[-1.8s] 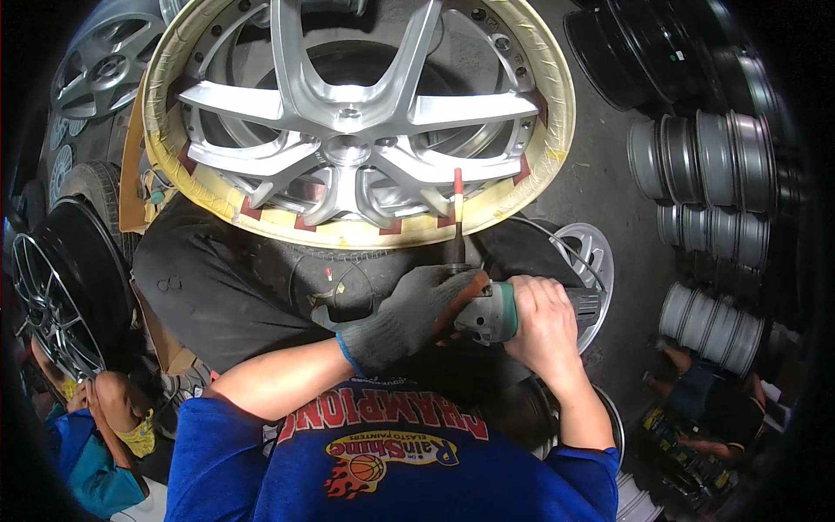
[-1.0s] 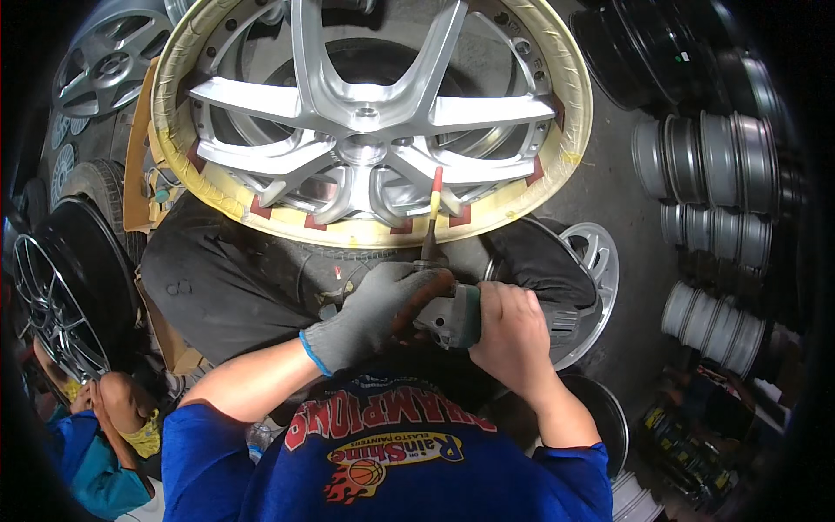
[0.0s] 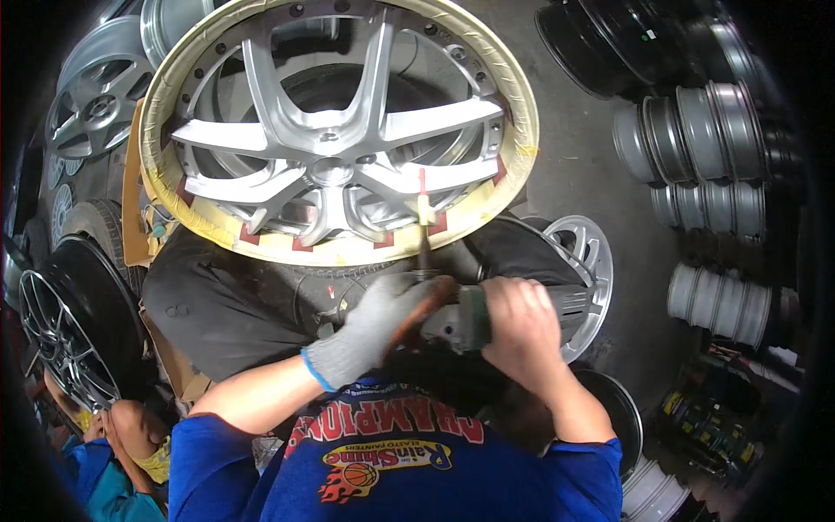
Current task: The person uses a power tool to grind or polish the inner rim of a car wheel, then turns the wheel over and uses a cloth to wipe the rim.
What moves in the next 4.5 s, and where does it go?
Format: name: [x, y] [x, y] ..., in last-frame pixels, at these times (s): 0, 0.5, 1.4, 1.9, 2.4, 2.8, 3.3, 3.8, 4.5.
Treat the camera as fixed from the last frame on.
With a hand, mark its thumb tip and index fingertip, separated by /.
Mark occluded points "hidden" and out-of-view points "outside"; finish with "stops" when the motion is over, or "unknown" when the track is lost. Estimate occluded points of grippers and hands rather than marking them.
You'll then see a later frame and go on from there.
green angle grinder with red sanding tip: [474, 318] [540, 293] [502, 307] [481, 316] [453, 321] [421, 317] [398, 307] [522, 302] [499, 306]
left hand: [444, 315]/[447, 281] [529, 275]/[525, 277] [483, 285]/[480, 293] [447, 336]/[465, 287] [421, 332]/[435, 289] [394, 292]/[401, 289] [366, 266]/[375, 286] [506, 274]/[497, 285] [474, 317]/[475, 282]
right hand: [493, 331]/[487, 284] [550, 301]/[546, 268] [518, 316]/[512, 280] [500, 327]/[492, 286] [476, 330]/[467, 294] [441, 334]/[438, 288] [423, 323]/[422, 281] [532, 314]/[531, 276] [515, 317]/[509, 281]

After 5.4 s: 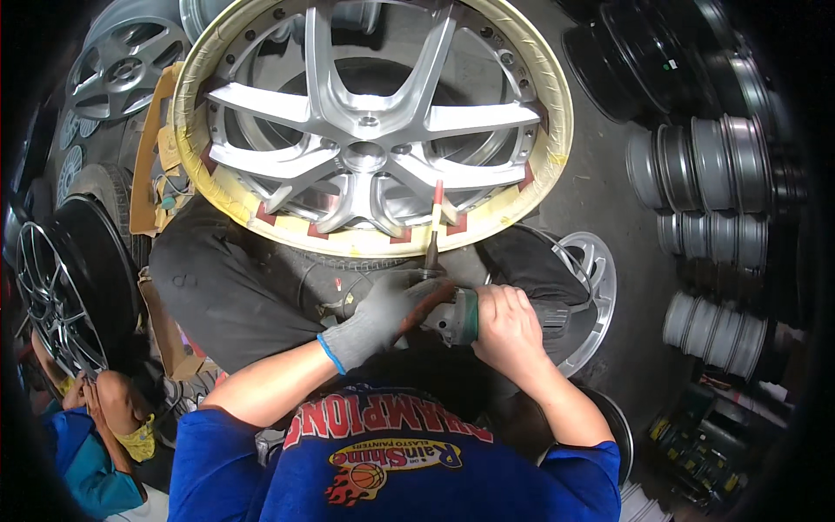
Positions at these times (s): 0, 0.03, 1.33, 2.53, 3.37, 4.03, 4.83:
green angle grinder with red sanding tip: [466, 316] [463, 316] [525, 306] [502, 325] [528, 293] [515, 298] [522, 295]
left hand: [447, 289]/[447, 291] [446, 292]/[447, 288] [512, 279]/[508, 280] [507, 372]/[516, 286] [526, 324]/[532, 255] [514, 331]/[521, 269] [523, 323]/[531, 269]
right hand: [483, 328]/[479, 291] [481, 328]/[478, 291] [533, 324]/[539, 268] [470, 372]/[490, 313] [503, 310]/[512, 276] [498, 315]/[504, 282] [492, 328]/[517, 282]

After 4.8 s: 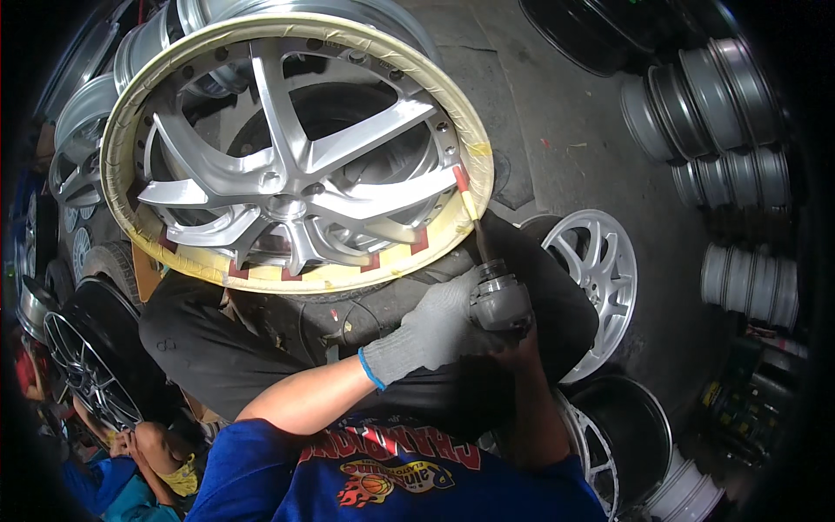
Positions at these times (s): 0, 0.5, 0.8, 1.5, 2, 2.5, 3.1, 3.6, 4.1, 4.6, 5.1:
green angle grinder with red sanding tip: [501, 308] [494, 314] [499, 309] [482, 321] [459, 330] [432, 340] [380, 349] [349, 341] [396, 355] [469, 328] [488, 323]
left hand: [498, 344]/[502, 279] [495, 349]/[495, 281] [495, 345]/[501, 275] [482, 355]/[482, 287] [461, 357]/[461, 293] [433, 361]/[445, 306] [367, 385]/[399, 313] [323, 379]/[368, 311] [372, 358]/[392, 314] [485, 307]/[470, 303] [496, 299]/[468, 296]
right hand: [475, 348]/[501, 289] [470, 344]/[489, 294] [476, 344]/[501, 292] [456, 350]/[477, 300] [436, 356]/[453, 305] [414, 368]/[438, 313] [368, 370]/[407, 322] [356, 357]/[374, 314] [400, 357]/[418, 320] [448, 340]/[474, 299] [459, 338]/[480, 302]

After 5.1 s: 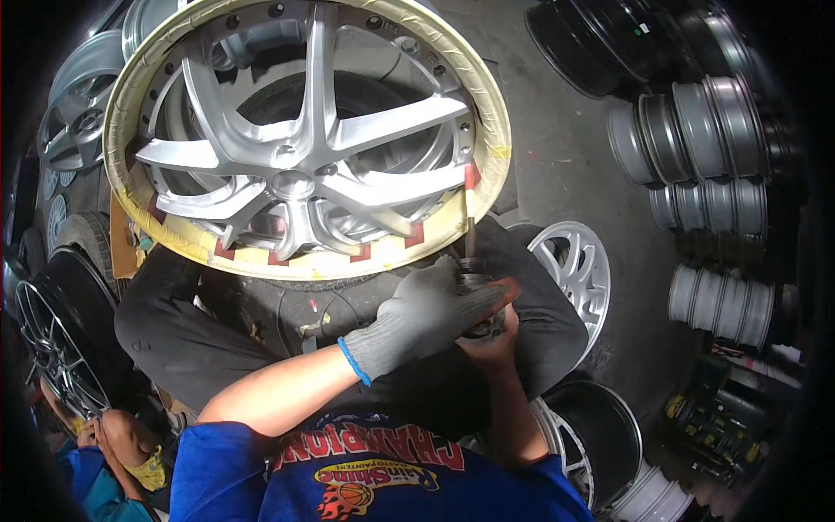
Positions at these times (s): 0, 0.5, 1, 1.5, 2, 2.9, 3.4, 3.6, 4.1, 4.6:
green angle grinder with red sanding tip: [481, 317] [476, 321] [462, 329] [440, 336] [423, 340] [372, 331] [370, 335] [413, 335] [473, 313] [465, 317]
left hand: [494, 293]/[463, 290] [501, 316]/[473, 287] [474, 308]/[445, 306] [451, 313]/[424, 314] [430, 316]/[411, 308] [359, 316]/[366, 296] [358, 321]/[367, 309] [417, 326]/[420, 305] [505, 295]/[472, 304] [484, 300]/[461, 301]
right hand: [450, 332]/[472, 298] [445, 339]/[471, 298] [434, 345]/[456, 305] [421, 348]/[442, 303] [406, 354]/[427, 311] [365, 343]/[380, 301] [362, 344]/[386, 299] [396, 341]/[430, 303] [444, 321]/[474, 286] [439, 330]/[466, 291]

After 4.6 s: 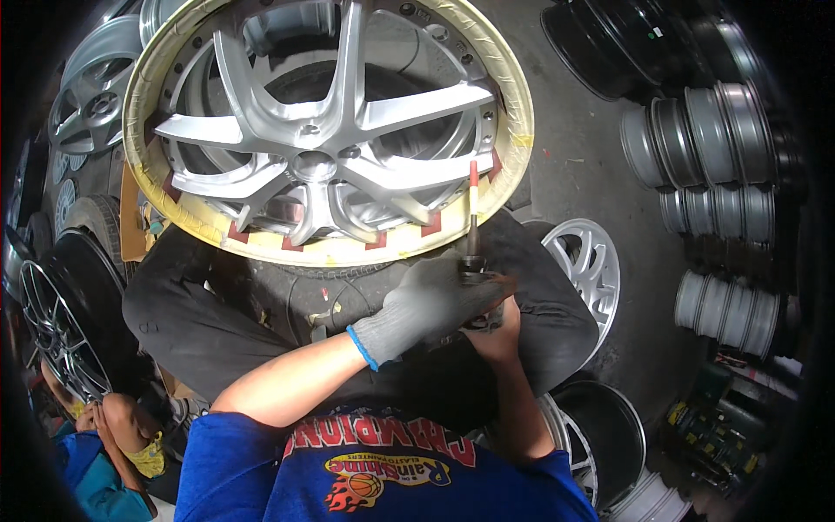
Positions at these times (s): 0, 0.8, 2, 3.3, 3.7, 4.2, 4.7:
green angle grinder with red sanding tip: [480, 307] [451, 320] [375, 311] [471, 296] [464, 303] [443, 314] [421, 318]
left hand: [501, 288]/[477, 289] [463, 300]/[448, 301] [362, 307]/[373, 285] [453, 293]/[469, 259] [470, 287]/[463, 276] [451, 301]/[442, 292] [422, 303]/[420, 298]
right hand: [452, 320]/[481, 281] [436, 333]/[458, 290] [366, 325]/[390, 283] [446, 306]/[483, 270] [441, 313]/[482, 275] [433, 320]/[460, 285] [419, 327]/[437, 289]

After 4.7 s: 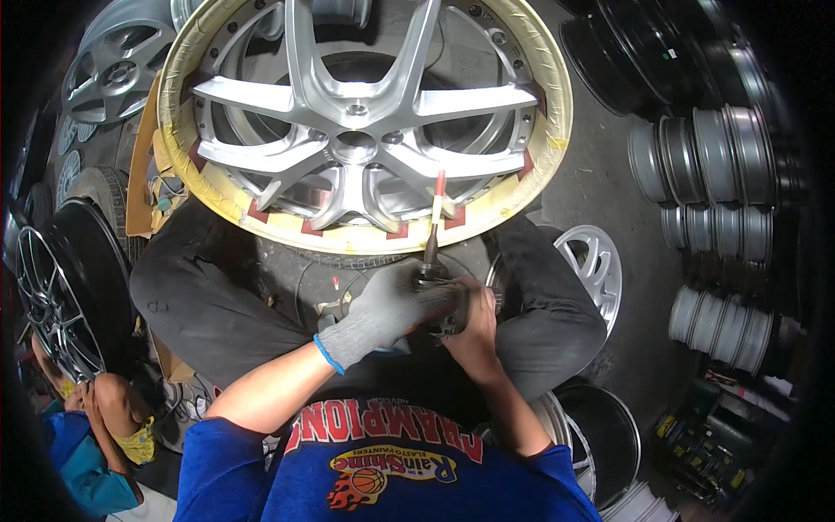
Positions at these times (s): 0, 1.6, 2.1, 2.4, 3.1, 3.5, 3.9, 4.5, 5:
green angle grinder with red sanding tip: [442, 308] [422, 343] [556, 312] [554, 296] [551, 293] [534, 300] [555, 293] [560, 291] [547, 299]
left hand: [449, 291]/[444, 287] [396, 328]/[405, 298] [535, 295]/[538, 274] [533, 268]/[539, 271] [520, 287]/[531, 270] [500, 316]/[515, 283] [527, 292]/[529, 268] [532, 311]/[545, 264] [523, 313]/[527, 274]
right hand: [437, 318]/[459, 281] [472, 334]/[497, 293] [611, 310]/[623, 275] [605, 305]/[610, 265] [607, 293]/[608, 259] [597, 298]/[596, 262] [607, 296]/[610, 261] [610, 295]/[612, 260] [604, 300]/[603, 262]

